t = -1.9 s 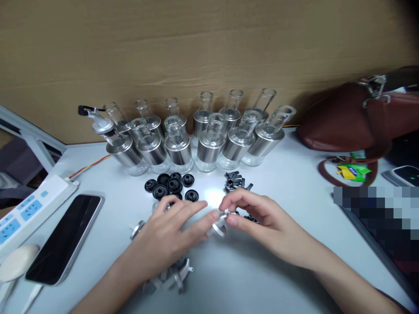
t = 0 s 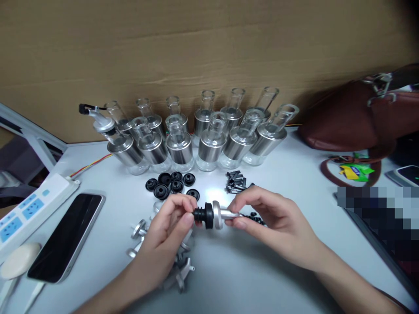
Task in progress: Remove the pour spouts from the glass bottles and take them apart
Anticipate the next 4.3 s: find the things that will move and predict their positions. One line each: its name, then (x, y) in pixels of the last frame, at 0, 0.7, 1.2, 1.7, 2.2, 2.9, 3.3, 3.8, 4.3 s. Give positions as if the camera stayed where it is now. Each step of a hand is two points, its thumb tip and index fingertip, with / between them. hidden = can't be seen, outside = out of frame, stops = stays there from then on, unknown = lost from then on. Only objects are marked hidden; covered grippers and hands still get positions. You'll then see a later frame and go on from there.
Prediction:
silver pour spout: (219, 215) (220, 212) (221, 216) (219, 219) (218, 223) (217, 249) (218, 246) (219, 265) (222, 281)
black ribbed rubber stopper: (204, 215) (206, 217) (207, 220) (206, 222) (208, 226) (217, 229) (217, 228) (217, 246) (220, 259)
left hand: (189, 212)/(191, 216) (200, 224)/(203, 213) (198, 226)/(205, 216) (202, 226)/(206, 217) (203, 237)/(207, 222) (205, 248)/(213, 220) (211, 245)/(216, 217) (232, 288)/(211, 237) (231, 300)/(210, 252)
right hand: (231, 219)/(232, 216) (229, 210)/(222, 208) (229, 218)/(223, 213) (227, 221)/(222, 216) (224, 226)/(221, 221) (219, 248)/(219, 259) (221, 265)/(215, 222) (221, 290)/(223, 244) (227, 294)/(218, 251)

